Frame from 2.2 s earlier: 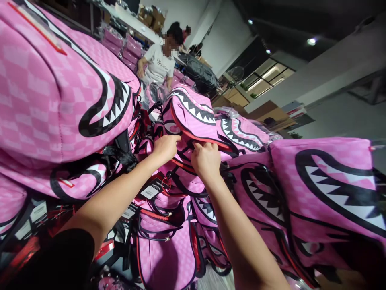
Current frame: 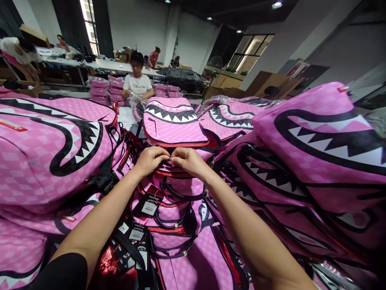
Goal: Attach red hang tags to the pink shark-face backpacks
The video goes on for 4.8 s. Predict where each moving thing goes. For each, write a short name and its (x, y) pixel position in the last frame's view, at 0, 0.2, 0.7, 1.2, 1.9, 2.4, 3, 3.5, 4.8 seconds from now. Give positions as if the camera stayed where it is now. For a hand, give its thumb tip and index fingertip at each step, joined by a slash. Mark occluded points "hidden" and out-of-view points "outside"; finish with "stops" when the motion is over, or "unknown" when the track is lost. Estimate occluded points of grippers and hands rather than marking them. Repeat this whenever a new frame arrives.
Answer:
hang tag with barcode label: hidden hidden hidden hidden (147, 154) (147, 156) (149, 156) (153, 156) (156, 155)
left hand: (168, 157)/(170, 159) (168, 158)/(169, 159) (166, 159)/(165, 161) (166, 160)/(164, 163) (169, 160)/(170, 161) (170, 163)/(171, 163) stops
right hand: (171, 160)/(171, 161) (172, 159)/(171, 161) (171, 161)/(173, 166) (173, 161)/(172, 164) (171, 161)/(172, 165) (174, 164)/(174, 167) (173, 163)/(178, 163) (173, 160)/(181, 162) (178, 164)/(184, 160)

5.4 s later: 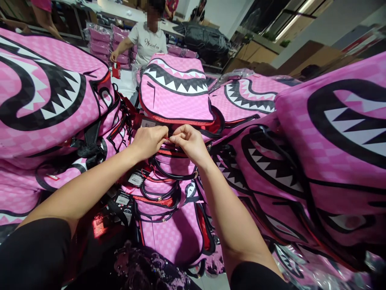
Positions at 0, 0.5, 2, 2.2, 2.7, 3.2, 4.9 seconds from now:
hang tag with barcode label: (148, 123) (148, 122) (148, 125) (149, 147) (150, 196) (151, 242) (151, 242)
stack of pink shark-face backpacks: (174, 145) (174, 145) (174, 145) (174, 145) (174, 145) (174, 145) (199, 179)
left hand: (163, 138)/(165, 137) (163, 137)/(164, 138) (165, 140)/(164, 140) (173, 134)/(174, 119) (166, 122)/(170, 125) (176, 144)/(184, 134) (221, 263)/(216, 253)
right hand: (170, 138)/(177, 135) (171, 138)/(179, 136) (172, 138)/(178, 137) (183, 146)/(184, 137) (174, 183)/(171, 172) (155, 206)/(157, 198) unknown

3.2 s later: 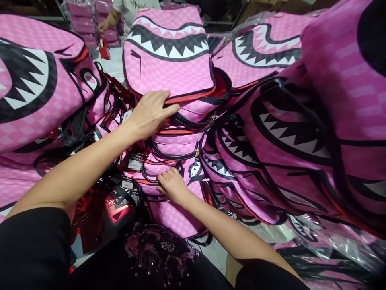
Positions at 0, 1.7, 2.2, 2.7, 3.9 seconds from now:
bundle of red-stringed hang tags: (119, 205) (119, 205) (102, 211) (77, 224) (109, 239)
stack of pink shark-face backpacks: (175, 113) (194, 155) (175, 161) (168, 160) (174, 166)
left hand: (169, 121)/(177, 107) (222, 237)/(217, 227) (97, 223)/(84, 219) (46, 241)/(44, 243) (120, 83)/(77, 45)

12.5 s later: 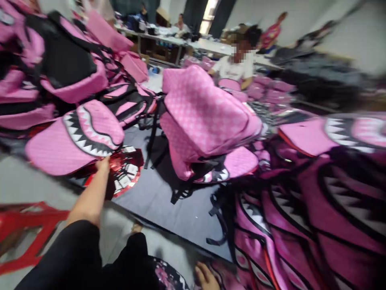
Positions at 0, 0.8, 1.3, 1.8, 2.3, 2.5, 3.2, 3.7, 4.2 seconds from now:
bundle of red-stringed hang tags: hidden (162, 204) (168, 200) (168, 194) (178, 202) (175, 201) (204, 222) stops
hang tag with barcode label: hidden hidden hidden (202, 213) (213, 237) (218, 247) outside outside outside

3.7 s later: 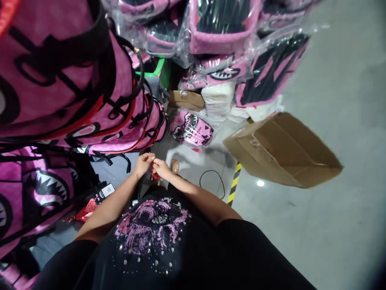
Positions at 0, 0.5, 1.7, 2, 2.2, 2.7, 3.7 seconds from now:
hang tag with barcode label: (153, 171) (151, 159) (150, 165) (150, 160) hidden hidden hidden
right hand: (154, 165)/(150, 167) (157, 150)/(154, 144) (157, 146)/(155, 147) (150, 155)/(151, 156) (154, 154)/(156, 157) (159, 153)/(157, 157) (160, 153)/(162, 156)

